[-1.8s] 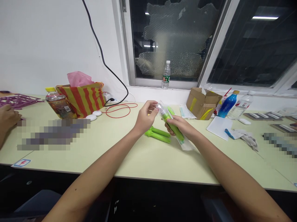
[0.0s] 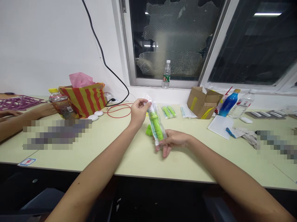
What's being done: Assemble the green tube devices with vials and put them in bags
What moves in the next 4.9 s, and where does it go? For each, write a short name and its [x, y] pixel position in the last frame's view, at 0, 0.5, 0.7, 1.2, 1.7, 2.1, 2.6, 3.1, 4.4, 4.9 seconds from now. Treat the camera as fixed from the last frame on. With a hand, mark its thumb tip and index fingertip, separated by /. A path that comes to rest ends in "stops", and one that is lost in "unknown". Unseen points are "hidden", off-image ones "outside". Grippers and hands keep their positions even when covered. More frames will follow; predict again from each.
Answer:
green tube device in clear bag: [156, 126] [162, 138] [164, 141] [167, 144] [167, 144] [168, 143] [169, 143] [171, 142] [169, 143] [172, 140]
left hand: [151, 103]/[148, 102] [161, 111]/[159, 111] [166, 116]/[163, 115] [163, 117]/[160, 111] [163, 117]/[163, 115] [163, 117]/[163, 116] [164, 115]/[164, 114] [162, 116]/[164, 116] [163, 117]/[168, 120] [162, 114]/[162, 114]
right hand: [160, 145]/[156, 142] [167, 121]/[165, 124] [168, 118]/[167, 118] [169, 117]/[169, 118] [168, 117]/[169, 117] [170, 118]/[170, 117] [171, 117]/[171, 115] [173, 118]/[173, 119] [170, 118]/[169, 121] [173, 116]/[172, 120]

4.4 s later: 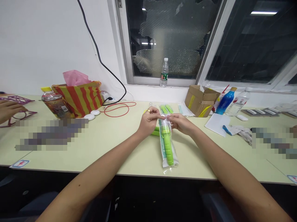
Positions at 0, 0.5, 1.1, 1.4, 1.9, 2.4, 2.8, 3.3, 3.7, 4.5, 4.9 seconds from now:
green tube device in clear bag: [167, 142] [170, 138] [169, 140] [167, 139] [170, 139] [170, 139] [169, 138] [167, 128] [161, 118] [177, 109] [173, 110]
left hand: [160, 116]/[166, 119] [160, 113]/[159, 112] [166, 115]/[160, 120] [164, 114]/[159, 119] [165, 115]/[159, 120] [165, 116]/[159, 120] [165, 114]/[160, 119] [157, 109]/[155, 115] [146, 105]/[147, 111] [164, 130]/[162, 128] [163, 130]/[160, 131]
right hand: [168, 116]/[167, 120] [170, 114]/[169, 118] [168, 115]/[172, 121] [169, 114]/[170, 122] [168, 117]/[171, 121] [169, 117]/[171, 120] [168, 116]/[171, 120] [166, 114]/[165, 119] [173, 127]/[168, 125] [179, 110]/[180, 112] [175, 109]/[177, 109]

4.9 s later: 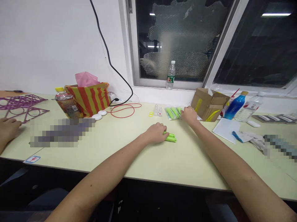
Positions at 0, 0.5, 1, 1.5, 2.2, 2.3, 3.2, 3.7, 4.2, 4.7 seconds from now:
green tube device: [168, 134] [168, 127] [176, 117] [181, 120] [177, 122] stops
small yellow cap: [151, 115] [151, 115] [151, 115] [151, 115] [149, 115] [149, 115] [168, 118] [171, 119] hidden hidden
left hand: [169, 133]/[166, 134] [166, 128]/[167, 126] [168, 141]/[170, 136] [162, 123]/[162, 124] [150, 117]/[150, 118] [150, 117]/[150, 118] [170, 118]/[170, 119] [172, 121]/[171, 122] [172, 121]/[172, 121] [168, 118]/[169, 119]
right hand: [182, 111]/[183, 111] [167, 128]/[163, 126] [178, 122]/[178, 119] [177, 127]/[177, 123] [172, 127]/[173, 128] [172, 127]/[173, 128] [172, 127]/[171, 114] [174, 126]/[171, 114] [171, 125]/[170, 114] [168, 124]/[169, 121]

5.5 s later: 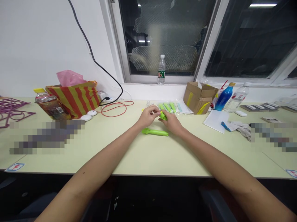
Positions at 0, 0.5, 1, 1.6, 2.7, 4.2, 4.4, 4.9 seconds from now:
green tube device: [164, 117] [166, 119] [167, 119] [170, 121] [168, 122] [170, 117] [166, 116] [164, 116]
left hand: [161, 114]/[160, 115] [159, 113]/[157, 115] [162, 112]/[161, 113] [162, 111]/[159, 108] [158, 115]/[156, 119] [162, 115]/[161, 117] [159, 113]/[159, 112] [154, 115]/[156, 115]
right hand: [160, 120]/[159, 114] [158, 118]/[160, 115] [159, 117]/[160, 114] [167, 110]/[164, 115] [163, 110]/[162, 118] [164, 114]/[163, 111] [162, 116]/[162, 109] [163, 119]/[161, 111]

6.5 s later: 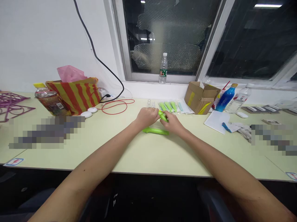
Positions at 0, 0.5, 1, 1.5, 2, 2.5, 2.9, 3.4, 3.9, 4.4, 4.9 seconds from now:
left hand: [157, 114]/[154, 115] [159, 112]/[157, 113] [156, 112]/[156, 113] [154, 114]/[154, 114] [156, 114]/[155, 114] [155, 114]/[153, 116] [158, 115]/[156, 118] [153, 113]/[153, 112] [155, 114]/[154, 115] [155, 110]/[156, 109] [161, 112]/[161, 110]
right hand: [162, 120]/[160, 114] [165, 117]/[167, 110] [163, 118]/[163, 109] [162, 121]/[162, 111] [164, 118]/[164, 116] [161, 120]/[161, 117] [166, 118]/[166, 113] [162, 119]/[162, 117] [162, 120]/[161, 117] [164, 117]/[166, 115] [164, 117]/[165, 116]

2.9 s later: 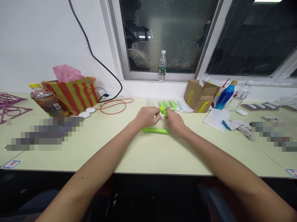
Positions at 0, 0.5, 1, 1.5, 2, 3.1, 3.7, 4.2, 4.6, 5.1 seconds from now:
green tube device: [165, 112] [160, 113] [160, 113] [162, 111] [163, 113] [165, 114] [166, 115] [166, 114] [167, 117] [164, 116]
left hand: [157, 114]/[156, 117] [152, 112]/[152, 111] [155, 112]/[153, 113] [155, 109]/[155, 108] [160, 110]/[161, 108] [164, 114]/[162, 110] [161, 111]/[161, 111] [163, 109]/[162, 113] [166, 114]/[164, 112] [162, 115]/[161, 114]
right hand: [166, 117]/[166, 112] [162, 118]/[161, 116] [162, 119]/[160, 115] [164, 116]/[166, 113] [164, 116]/[165, 114] [163, 118]/[167, 120] [163, 118]/[164, 119] [164, 116]/[168, 121] stops

